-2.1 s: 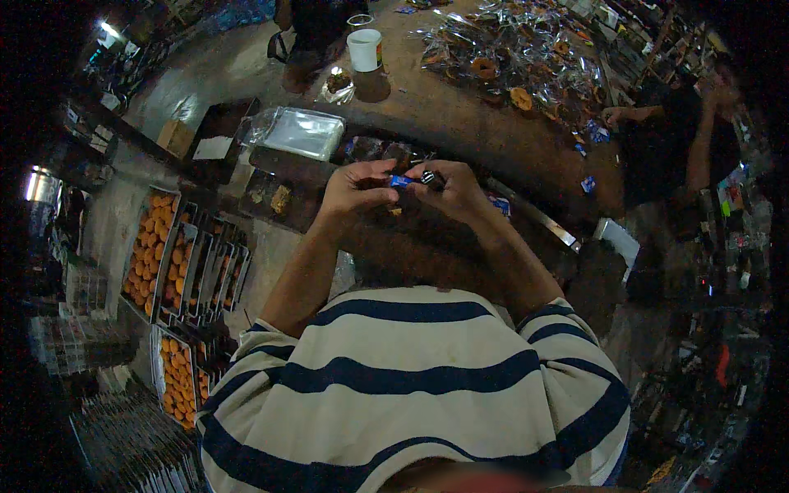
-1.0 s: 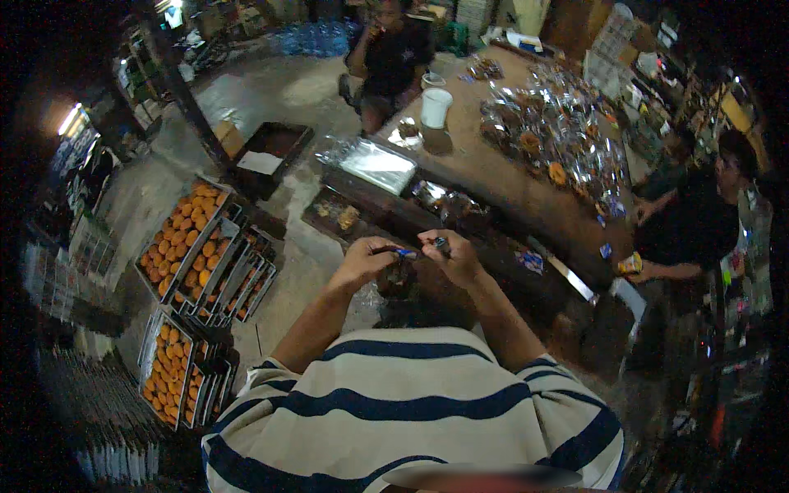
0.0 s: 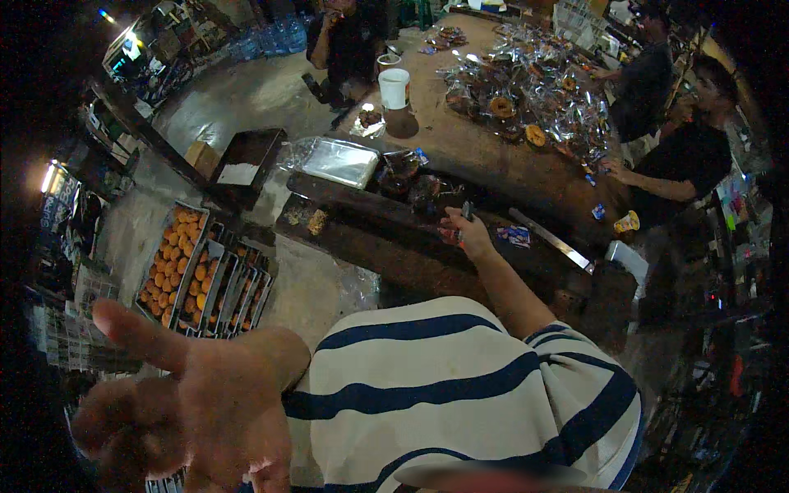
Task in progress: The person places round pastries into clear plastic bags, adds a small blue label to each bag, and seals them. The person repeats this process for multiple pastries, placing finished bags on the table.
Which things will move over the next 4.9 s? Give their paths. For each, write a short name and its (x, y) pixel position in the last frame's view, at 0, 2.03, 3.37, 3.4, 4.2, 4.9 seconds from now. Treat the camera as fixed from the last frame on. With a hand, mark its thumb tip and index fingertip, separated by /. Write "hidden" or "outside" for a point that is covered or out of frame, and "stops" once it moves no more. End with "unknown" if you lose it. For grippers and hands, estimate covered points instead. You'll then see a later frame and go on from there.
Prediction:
small metal stapler: (467, 212) (509, 199) (479, 172) (483, 173) (521, 190) (496, 206)
pastry in clear bag: hidden hidden (445, 160) (445, 163) (476, 183) (450, 239)
right hand: (451, 211)/(448, 209) (494, 197)/(495, 196) (467, 176)/(461, 161) (469, 175)/(464, 161) (503, 179)/(505, 172) (464, 207)/(466, 193)

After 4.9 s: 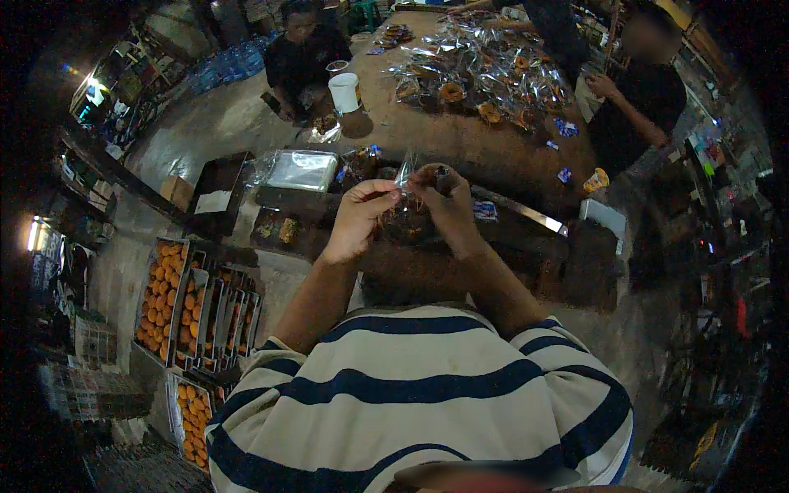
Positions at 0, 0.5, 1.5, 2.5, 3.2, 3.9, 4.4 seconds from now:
small metal stapler: (443, 179) (430, 206) (440, 206) (471, 152) (453, 126) (464, 183) (473, 177)
pastry in clear bag: (406, 219) (412, 228) (418, 229) (355, 175) stops
pastry in clear bag: hidden hidden hidden hidden (455, 117) (415, 205) (432, 183)
small blue label: hidden hidden (419, 206) (344, 169) stops
left hand: (394, 196)/(392, 184) (408, 201)/(394, 179) (418, 212)/(417, 206) (361, 182)/(357, 177) (386, 179)/(373, 158) (404, 188)/(410, 180) (399, 148)/(419, 142)
right hand: (411, 185)/(412, 171) (418, 210)/(428, 200) (428, 208)/(431, 200) (466, 147)/(473, 147) (446, 132)/(447, 119) (431, 189)/(431, 187) (449, 174)/(440, 172)

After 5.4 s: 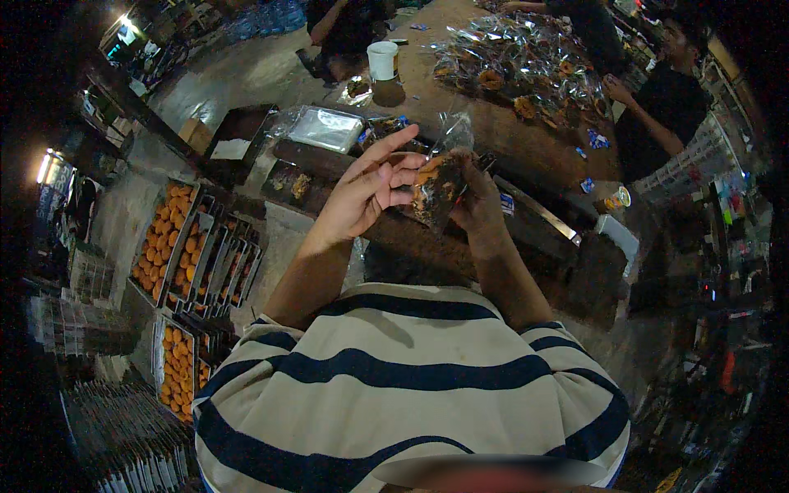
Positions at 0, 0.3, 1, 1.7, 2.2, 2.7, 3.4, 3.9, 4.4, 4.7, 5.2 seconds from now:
small metal stapler: (485, 164) (487, 157) (463, 158) (443, 178) (467, 183) (500, 206) (446, 198) (454, 162) (520, 143) (522, 133) (469, 164)
pastry in clear bag: (436, 187) (424, 163) (434, 160) (412, 204) (447, 202) (454, 201) (420, 222) (431, 196) (400, 151) stops
pastry in clear bag: hidden hidden hidden hidden hidden hidden hidden hidden (506, 144) (504, 135) (440, 218)
small blue label: hidden hidden hidden hidden hidden (491, 207) (424, 197) hidden hidden hidden hidden
left hand: (395, 169)/(413, 134) (419, 161)/(408, 123) (422, 135)/(439, 135) (415, 178)/(414, 163) (453, 183)/(447, 155) (452, 179)/(453, 181) (422, 203)/(420, 197) (442, 183)/(440, 179) (383, 143)/(372, 130) (396, 144)/(385, 125) (428, 209)/(440, 194)
right hand: (465, 161)/(449, 156) (456, 149)/(454, 143) (445, 146)/(448, 134) (426, 174)/(431, 163) (457, 185)/(467, 183) (507, 213)/(503, 203) (438, 201)/(435, 186) (438, 159)/(447, 165) (514, 147)/(518, 143) (508, 132)/(511, 130) (449, 155)/(445, 153)

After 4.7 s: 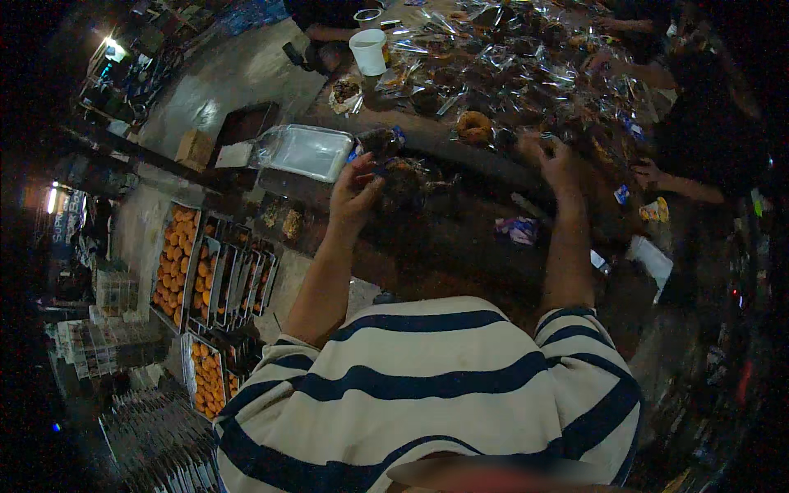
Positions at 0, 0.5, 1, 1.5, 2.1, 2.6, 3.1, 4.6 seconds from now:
small metal stapler: (546, 145) (473, 222) (530, 208) (567, 226) hidden hidden hidden (473, 394)
pastry in clear bag: (524, 144) (444, 271) hidden hidden (470, 337) (470, 337) hidden (447, 367)
left hand: (384, 182)/(371, 155) (423, 280)/(439, 254) (430, 236)/(435, 216) (352, 242)/(354, 227) (311, 333)/(310, 327) (352, 357)/(343, 347) (395, 290)/(373, 266) (387, 378)/(384, 332)
right hand: (529, 145)/(533, 140) (446, 214)/(442, 205) (507, 198)/(504, 194) (547, 215)/(547, 214) (472, 398)/(479, 392) (480, 366)/(484, 358) (456, 346)/(457, 338) (462, 383)/(452, 370)

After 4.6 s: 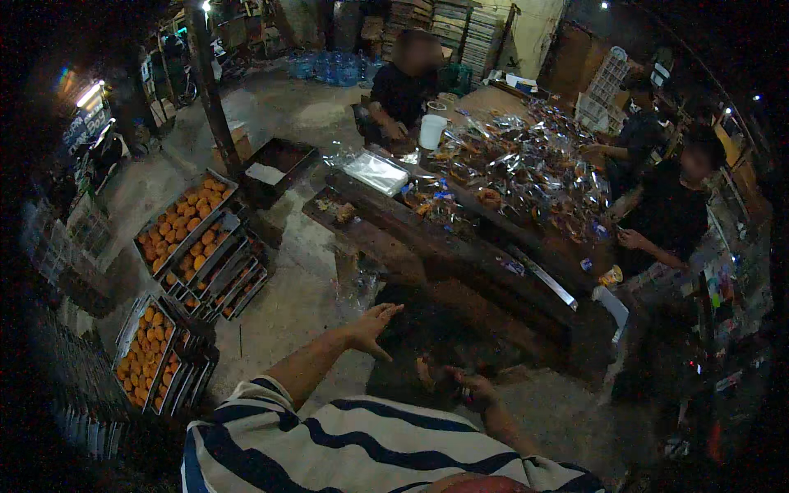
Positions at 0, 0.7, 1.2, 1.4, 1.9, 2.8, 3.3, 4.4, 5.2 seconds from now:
small metal stapler: (466, 392) (528, 226) (525, 229) (523, 233) (507, 228) (521, 207) (486, 221) (514, 274) (495, 246)
pastry in clear bag: (439, 372) (499, 195) (497, 216) (483, 214) (464, 224) (489, 205) (456, 234) (482, 244) (464, 247)
small blue label: hidden hidden hidden hidden hidden hidden hidden (508, 271) (483, 226)
left hand: (390, 357)/(406, 305) (506, 203)/(503, 191) (492, 217)/(496, 199) (478, 221)/(487, 205) (462, 203)/(471, 197) (490, 182)/(485, 164) (463, 217)/(465, 206) (483, 231)/(482, 232) (465, 239)/(464, 234)
right hand: (459, 375)/(448, 368) (517, 220)/(524, 203) (509, 221)/(508, 215) (506, 223)/(506, 220) (493, 218)/(490, 220) (497, 206)/(496, 200) (475, 215)/(478, 210) (513, 277)/(517, 275) (483, 246)/(484, 240)

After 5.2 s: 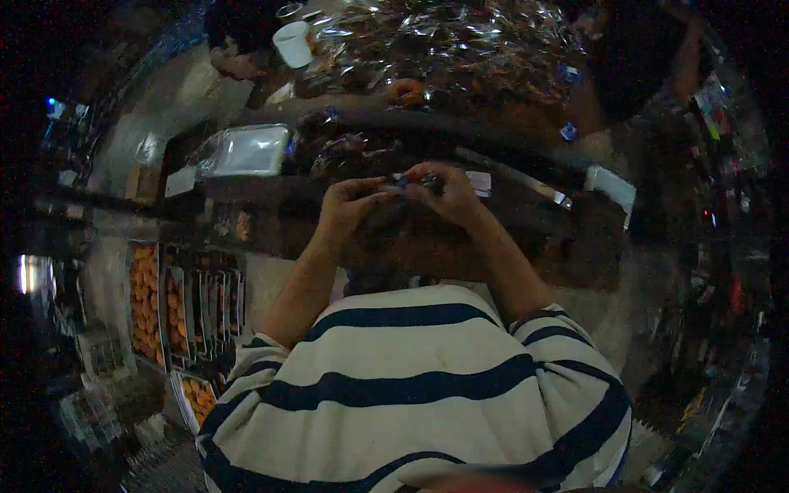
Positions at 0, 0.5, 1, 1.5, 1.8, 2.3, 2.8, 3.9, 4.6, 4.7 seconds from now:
small metal stapler: (432, 182) (476, 125) (411, 184) (439, 193) (470, 95) (487, 114) (430, 193) (432, 146) (381, 218) (389, 217)
pastry in clear bag: (387, 214) (427, 184) (369, 248) (292, 160) (300, 148) stops
pastry in clear bag: hidden hidden hidden hidden (485, 79) (467, 123) (327, 249) (396, 158) (361, 256) (368, 250)
small blue label: (398, 182) (430, 156) (370, 228) (269, 157) (280, 147) stops
left hand: (384, 198)/(382, 183) (420, 166)/(417, 163) (368, 229)/(370, 221) (287, 154)/(279, 151) (319, 172)/(310, 163) (334, 197)/(329, 160) (313, 272)/(327, 242) (382, 138)/(325, 108) (351, 224)/(338, 194) (357, 217)/(346, 188)
right hand: (413, 191)/(412, 179) (445, 124)/(446, 137) (387, 185)/(388, 194) (419, 190)/(425, 197) (464, 92)/(472, 86) (472, 123)/(472, 116) (388, 195)/(384, 191) (403, 147)/(396, 140) (360, 227)/(368, 212) (376, 228)/(385, 214)

